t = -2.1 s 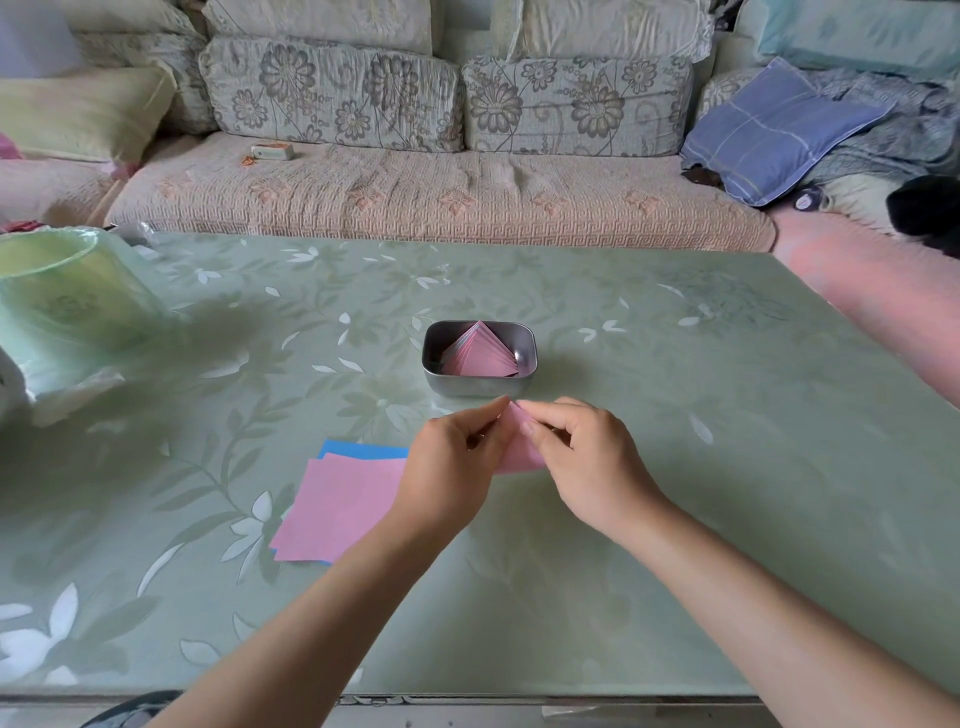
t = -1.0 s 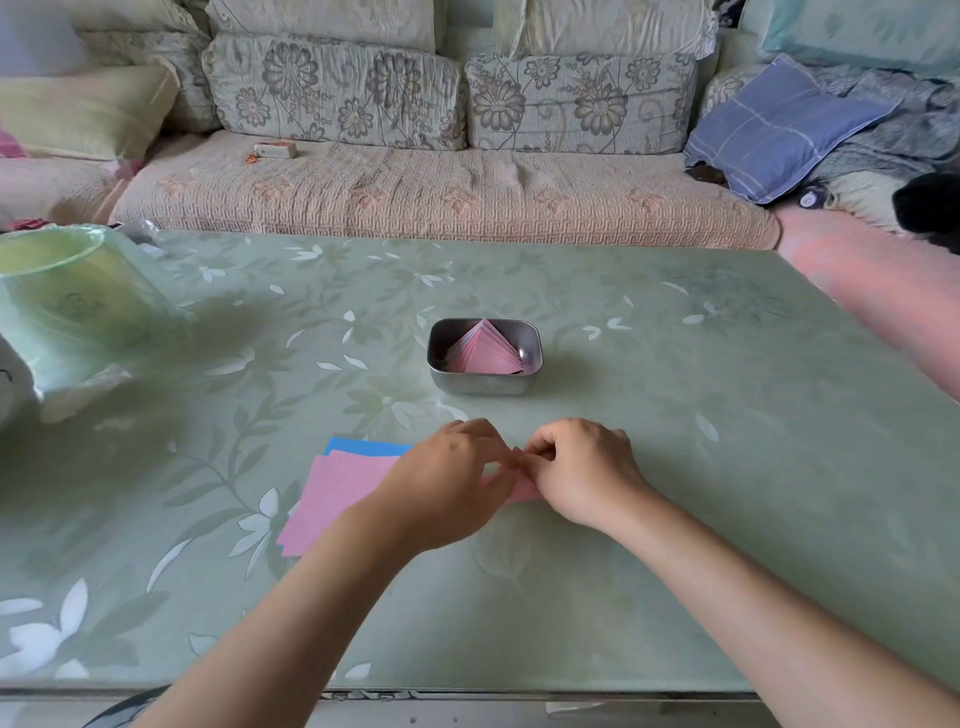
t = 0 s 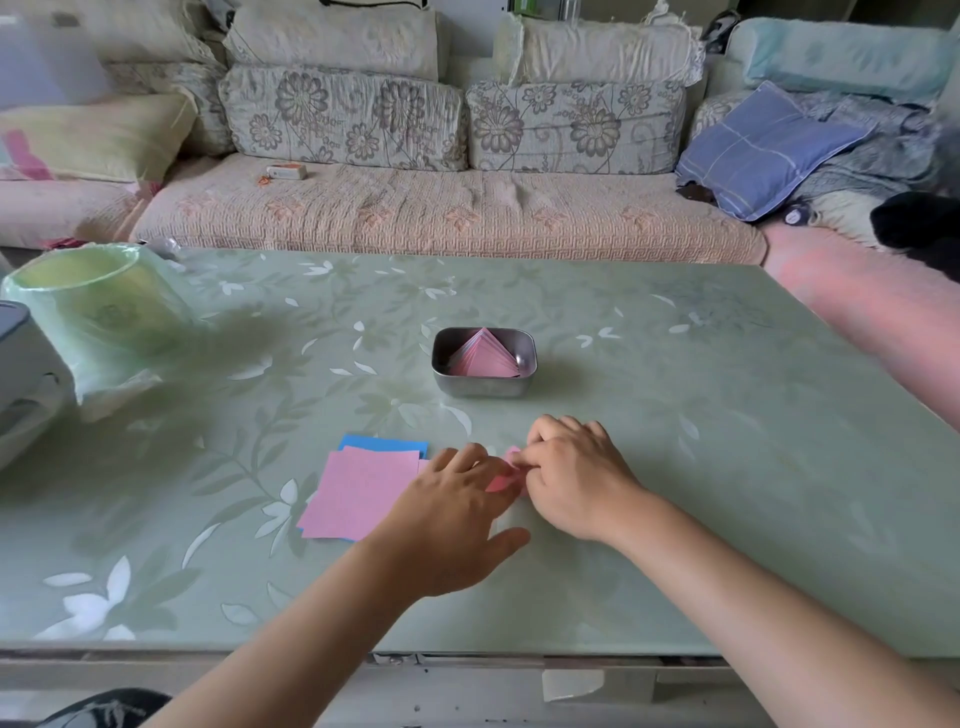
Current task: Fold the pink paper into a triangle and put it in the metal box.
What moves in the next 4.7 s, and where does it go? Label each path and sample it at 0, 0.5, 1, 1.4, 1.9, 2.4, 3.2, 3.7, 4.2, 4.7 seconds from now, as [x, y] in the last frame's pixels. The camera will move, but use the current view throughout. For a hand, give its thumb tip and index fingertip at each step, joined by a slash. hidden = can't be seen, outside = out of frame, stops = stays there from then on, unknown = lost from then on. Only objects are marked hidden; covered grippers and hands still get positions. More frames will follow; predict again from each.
pink paper folded into a triangle: [509, 473] [513, 472] [520, 472] [516, 478] [512, 483] [521, 473] [534, 476] [534, 480] [533, 455] [531, 451]
left hand: [532, 526]/[526, 476] [530, 539]/[533, 483] [531, 536]/[535, 481] [500, 519]/[492, 505] [467, 511]/[455, 528] [533, 529]/[530, 488] [554, 526]/[550, 487] [533, 491]/[539, 445] [539, 454]/[530, 441] [517, 434]/[519, 436]
right hand: [527, 458]/[500, 455] [538, 490]/[516, 465] [557, 525]/[524, 487] [564, 533]/[538, 504] [562, 530]/[531, 499] [557, 529]/[530, 498] [610, 512]/[580, 495] [555, 489]/[557, 459] [546, 457]/[544, 459] [549, 439]/[543, 441]

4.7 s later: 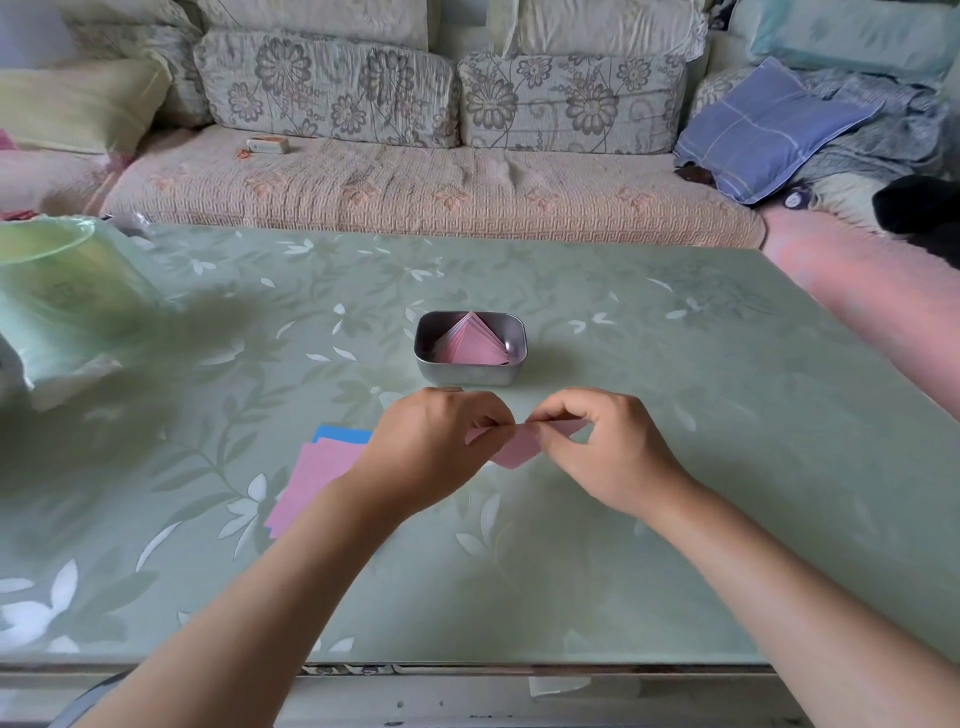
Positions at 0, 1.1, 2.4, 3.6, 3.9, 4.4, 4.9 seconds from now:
pink paper folded into a triangle: [518, 444] [496, 430] [497, 429] [477, 413] [494, 405] [499, 392] [503, 408]
left hand: [503, 426]/[506, 428] [473, 409]/[475, 416] [461, 417]/[472, 420] [461, 390]/[464, 401] [473, 404]/[478, 406] [490, 412]/[511, 403] [511, 401]/[512, 407]
right hand: [538, 431]/[531, 434] [544, 423]/[547, 424] [540, 410]/[543, 420] [552, 392]/[553, 397] [533, 435]/[509, 393] [520, 406]/[522, 412] [518, 410]/[530, 424]

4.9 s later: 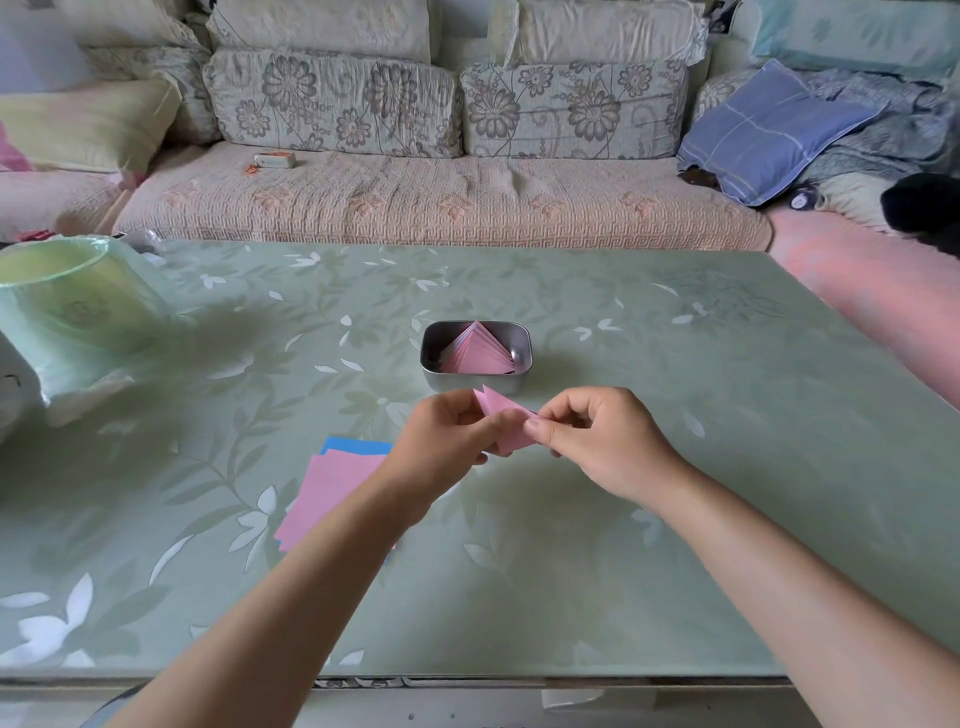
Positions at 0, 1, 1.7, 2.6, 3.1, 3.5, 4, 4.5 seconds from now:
pink paper folded into a triangle: [509, 419] [531, 439] [538, 476] [539, 487] [545, 482] [552, 481] [545, 488] [548, 480]
left hand: [516, 411]/[518, 417] [512, 427]/[521, 405] [518, 462]/[522, 451] [506, 484]/[542, 494] [523, 508]/[554, 493] [538, 514]/[559, 491] [552, 509]/[570, 479] [527, 525]/[549, 506]
right hand: [524, 420]/[536, 434] [541, 429]/[541, 429] [537, 462]/[542, 465] [531, 477]/[540, 463] [539, 472]/[545, 453] [578, 459]/[559, 453] [572, 461]/[563, 450] [569, 459]/[561, 452]

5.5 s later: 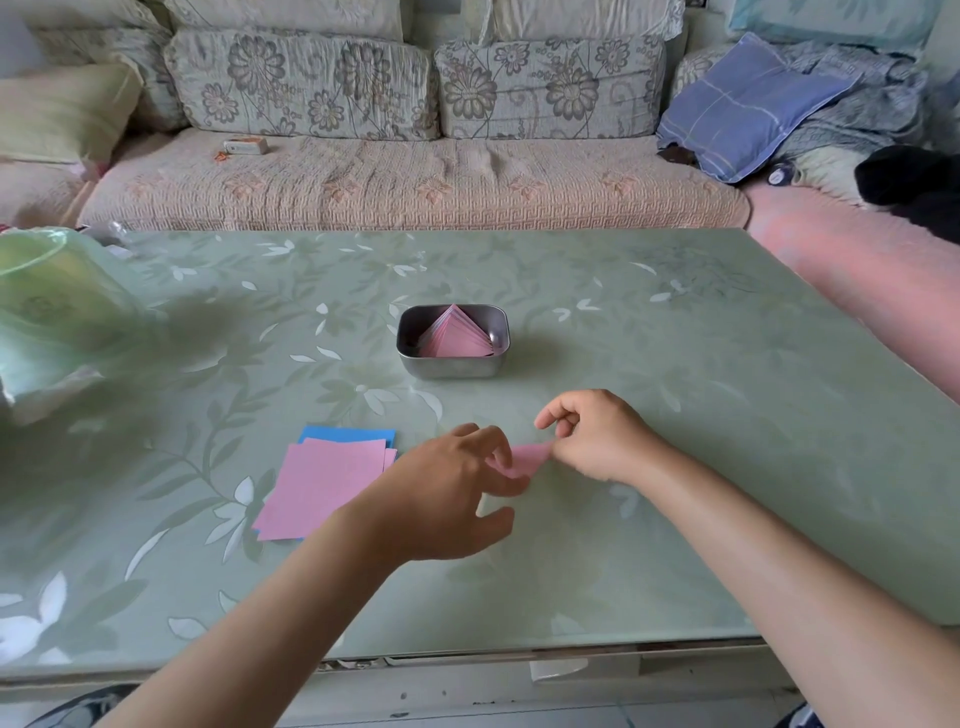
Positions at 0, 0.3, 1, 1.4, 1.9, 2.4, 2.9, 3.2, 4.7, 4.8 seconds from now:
pink paper folded into a triangle: [523, 459] [526, 458] [516, 457] [529, 426] [511, 436] [509, 454] [471, 423] [486, 432] [501, 439] [505, 444]
left hand: [517, 505]/[534, 484] [524, 486]/[529, 480] [526, 476]/[527, 435] [521, 430]/[520, 426] [497, 409]/[504, 421] [504, 422]/[509, 430] [453, 401]/[461, 409] [473, 410]/[481, 420] [503, 410]/[503, 419] [509, 412]/[508, 427]
right hand: [550, 446]/[540, 432] [573, 426]/[547, 428] [532, 436]/[532, 434] [540, 415]/[530, 411] [523, 404]/[526, 417] [517, 422]/[518, 432] [546, 408]/[546, 413] [509, 411]/[513, 418] [508, 406]/[509, 412] [507, 406]/[506, 412]

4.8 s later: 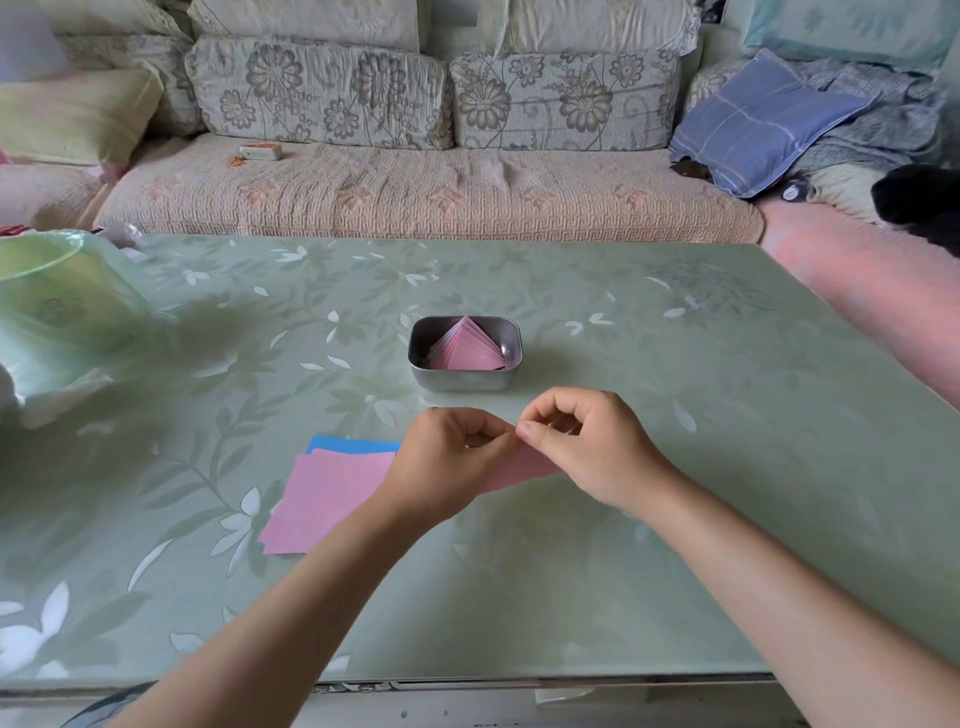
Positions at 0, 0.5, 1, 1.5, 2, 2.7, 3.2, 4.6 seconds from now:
pink paper folded into a triangle: [518, 462] [532, 453] [547, 433] [532, 444] [519, 439] [460, 381] [465, 336] [465, 350]
left hand: [522, 429]/[521, 445] [503, 444]/[513, 456] [465, 438]/[476, 450] [497, 436]/[509, 445] [508, 426]/[502, 427] [448, 368]/[440, 382] [409, 372]/[405, 346] [419, 386]/[403, 344]
right hand: [521, 423]/[519, 429] [534, 415]/[534, 431] [562, 394]/[560, 414] [538, 405]/[536, 426] [522, 402]/[518, 417] [484, 388]/[484, 368] [486, 338]/[482, 334] [453, 344]/[468, 328]

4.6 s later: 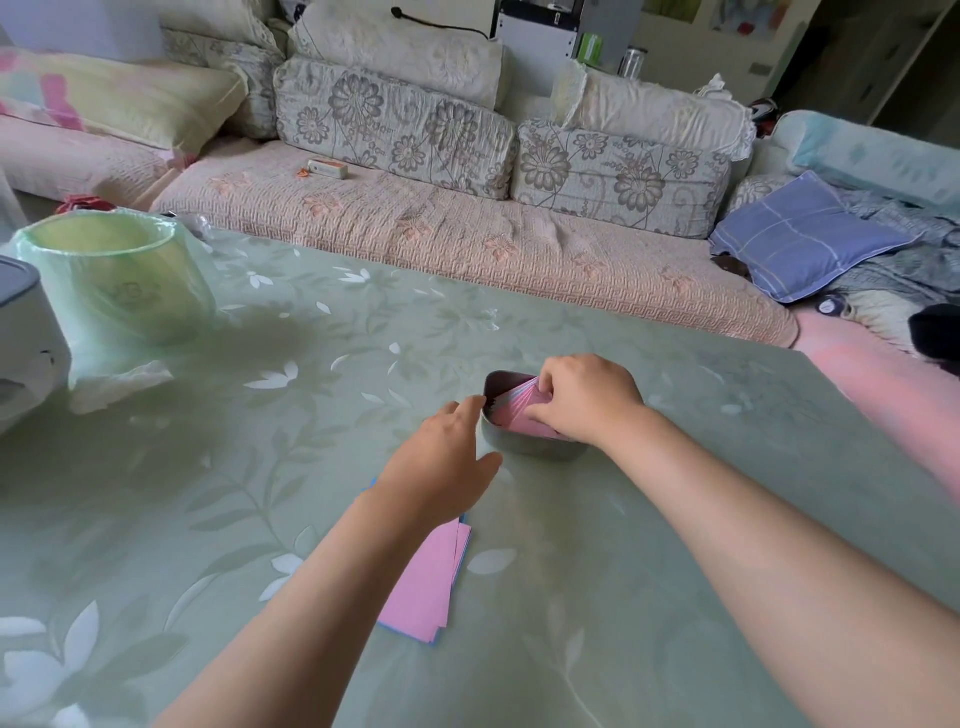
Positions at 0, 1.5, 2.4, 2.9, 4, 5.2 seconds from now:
pink square paper sheet: [425, 581] [394, 590] [493, 560] [570, 531] [616, 534] [636, 531]
left hand: [497, 445]/[483, 397] [394, 594]/[403, 479] [462, 470]/[442, 479] [507, 470]/[522, 469] [569, 495]/[575, 493] [590, 483]/[607, 479]
right hand: [527, 404]/[544, 391] [425, 526]/[433, 488] [531, 506]/[526, 535] [612, 533]/[567, 489] [591, 506]/[599, 511] [590, 495]/[571, 486]

